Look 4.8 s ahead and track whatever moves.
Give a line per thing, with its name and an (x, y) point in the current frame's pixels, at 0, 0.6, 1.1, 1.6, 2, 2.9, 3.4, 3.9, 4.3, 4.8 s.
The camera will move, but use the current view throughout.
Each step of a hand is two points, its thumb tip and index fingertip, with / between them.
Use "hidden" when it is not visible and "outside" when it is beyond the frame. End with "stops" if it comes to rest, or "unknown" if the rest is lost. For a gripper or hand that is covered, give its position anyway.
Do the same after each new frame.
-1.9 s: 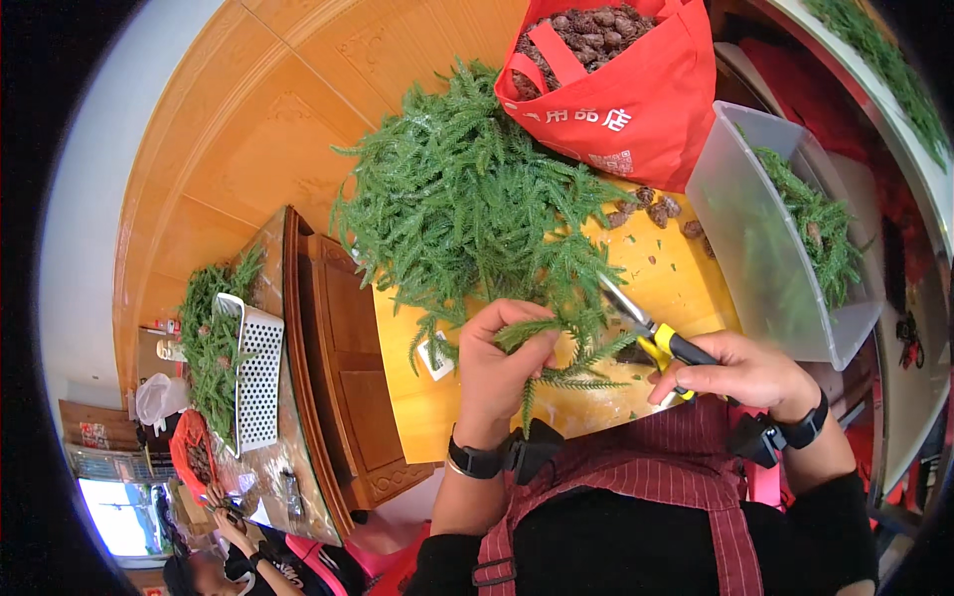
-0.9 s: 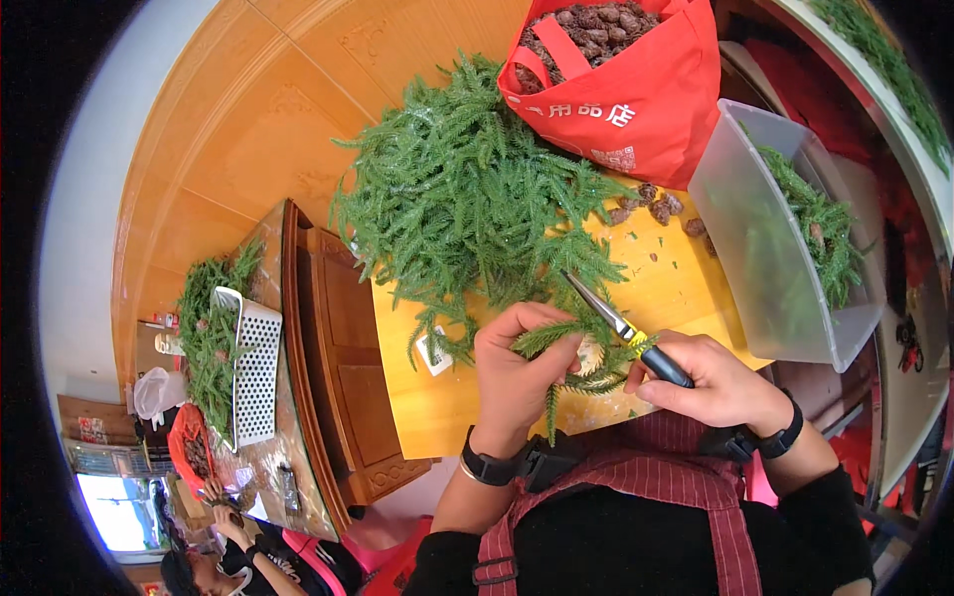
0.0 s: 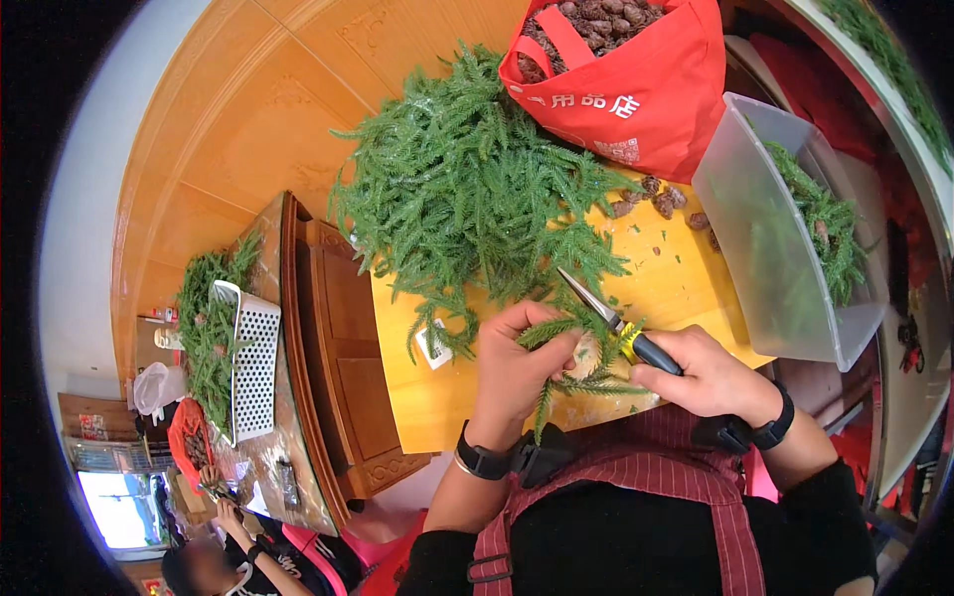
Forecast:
yellow and black needle-nose pliers: (626, 332) (644, 301) (663, 277) (655, 269) stops
small brown pine cone: (698, 221) (698, 221) (698, 221) (698, 221) (698, 221) (685, 206) (677, 196) (617, 306) (609, 303) (606, 308)
short thin wire: hidden hidden hidden hidden hidden (764, 352) (744, 327) (696, 271) (641, 277) (635, 285)
left hand: (575, 330)/(564, 331) (552, 327)/(542, 328) (548, 335)/(544, 309) (545, 334)/(538, 291) (546, 331)/(547, 306) (700, 229)/(694, 209) (669, 216)/(668, 193) (629, 330)/(616, 277) (623, 336)/(601, 273) (626, 335)/(595, 285)
right hand: (634, 380)/(648, 374) (650, 340)/(668, 344) (680, 320)/(690, 302) (620, 334)/(619, 323) (594, 328)/(592, 322) (802, 310)/(788, 307) (766, 325)/(751, 316) (743, 262)/(727, 244) (672, 279)/(676, 267) (649, 294)/(662, 285)

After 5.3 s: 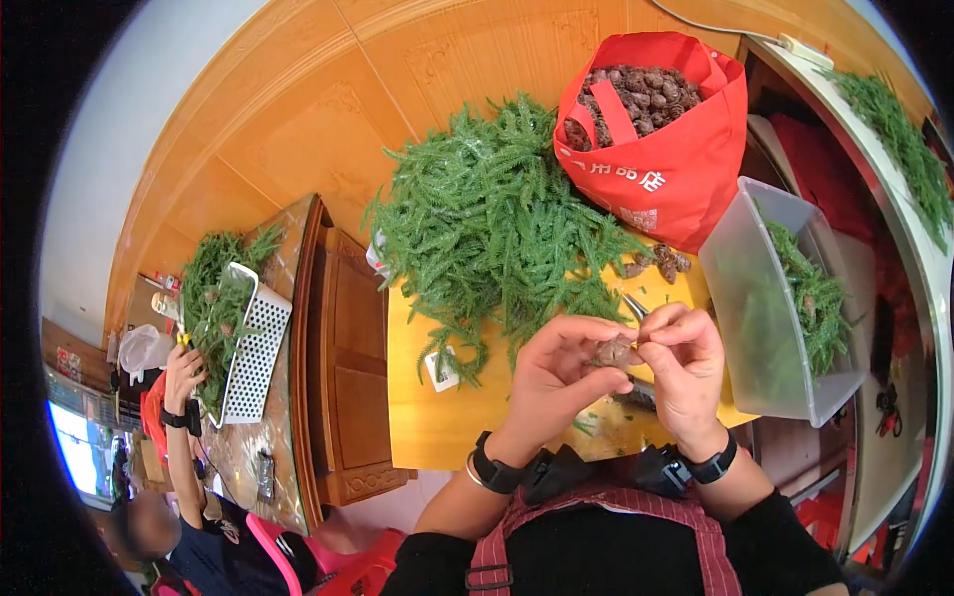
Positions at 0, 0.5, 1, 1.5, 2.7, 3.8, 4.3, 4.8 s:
small brown pine cone: (614, 355) (609, 356) (612, 373) (612, 378) (609, 413) (608, 383) (622, 389) (624, 394)
short thin wire: (635, 344) hidden hidden hidden (620, 392) (623, 352) (626, 368) (649, 378)
left hand: (618, 371)/(612, 330) (588, 364)/(607, 332) (586, 380)/(612, 356) (585, 377)/(600, 360) (602, 413)/(598, 401) (596, 378)/(599, 361) (607, 388)/(603, 375) (614, 391)/(606, 380)
right hand: (641, 349)/(660, 339) (631, 352)/(641, 347) (636, 365)/(643, 354) (631, 365)/(639, 356) (625, 418)/(628, 404) (642, 353)/(644, 344) (631, 349)/(636, 349) (639, 352)/(650, 353)

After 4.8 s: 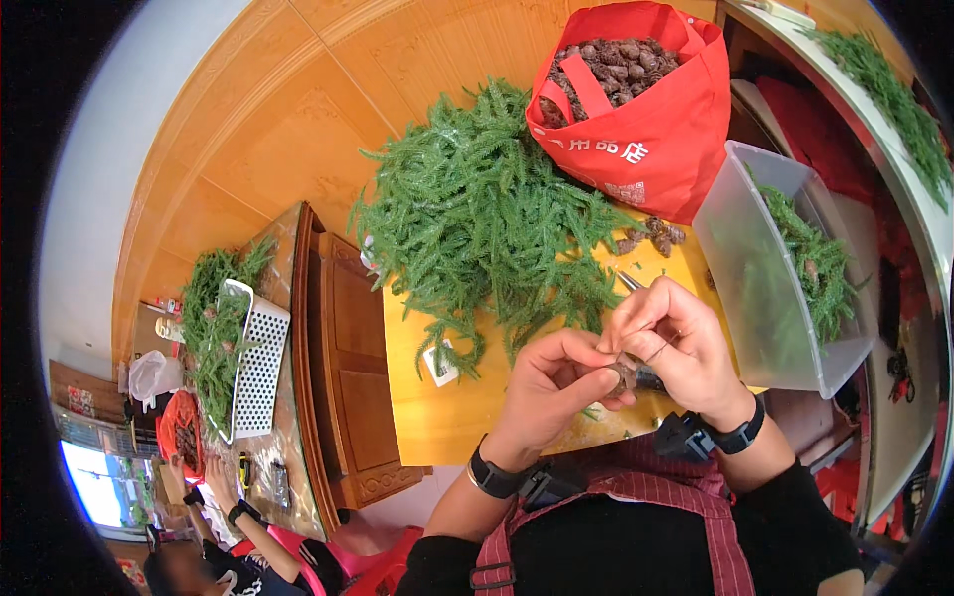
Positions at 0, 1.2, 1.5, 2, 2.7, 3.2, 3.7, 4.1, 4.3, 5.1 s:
yellow and black needle-nose pliers: (630, 283) (630, 283) (630, 283) (657, 310) (710, 339) (667, 366) stops
small brown pine cone: (619, 377) (616, 379) (617, 380) (602, 359) (562, 351) (565, 373) (563, 364) (565, 365) (566, 355) (562, 349)
short thin wire: (644, 359) (630, 367) (629, 370) (622, 334) (578, 321) (594, 337) (589, 335) (588, 337) (591, 333) (593, 321)
left hand: (608, 374)/(600, 364) (609, 381)/(599, 368) (612, 379)/(607, 364) (595, 358)/(597, 335) (552, 350)/(558, 328) (555, 367)/(570, 349) (564, 364)/(565, 346) (566, 366)/(563, 349) (571, 363)/(557, 347) (582, 353)/(561, 326)
right hand: (630, 333)/(642, 333) (627, 386)/(637, 362) (631, 386)/(645, 367) (672, 350)/(680, 316) (721, 374)/(728, 381) (680, 412)/(706, 390) (690, 385)/(709, 374) (687, 386)/(711, 376) (679, 396)/(706, 385) (679, 398)/(698, 391)

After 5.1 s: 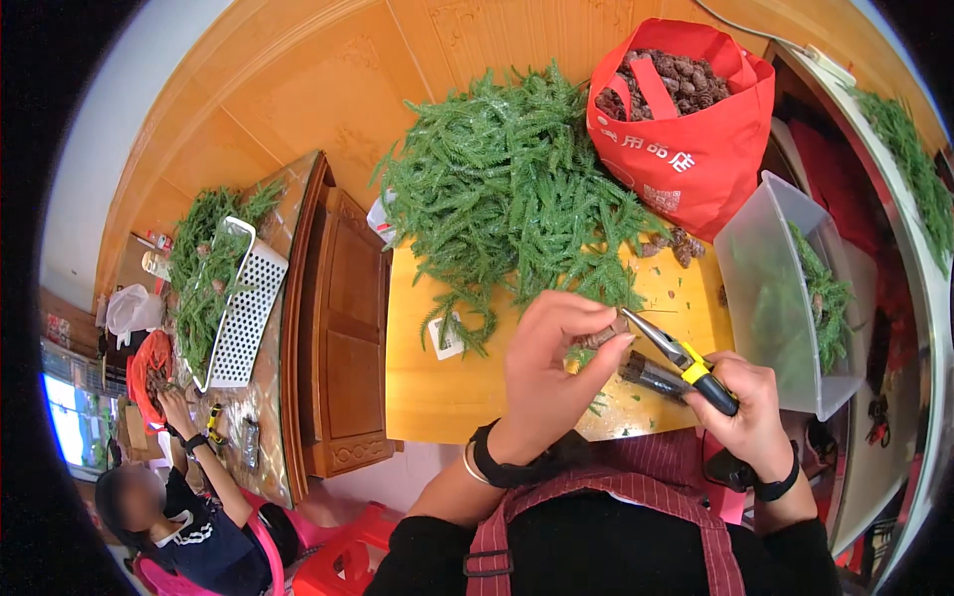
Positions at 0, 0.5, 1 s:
yellow and black needle-nose pliers: (690, 364) (699, 344) (680, 314)
small brown pine cone: (602, 332) (586, 314) (604, 328)
left hand: (619, 340)/(607, 309) (603, 329)/(587, 305) (609, 347)/(591, 314)
right hand: (693, 400)/(712, 396) (704, 384)/(711, 387) (689, 348)/(698, 331)

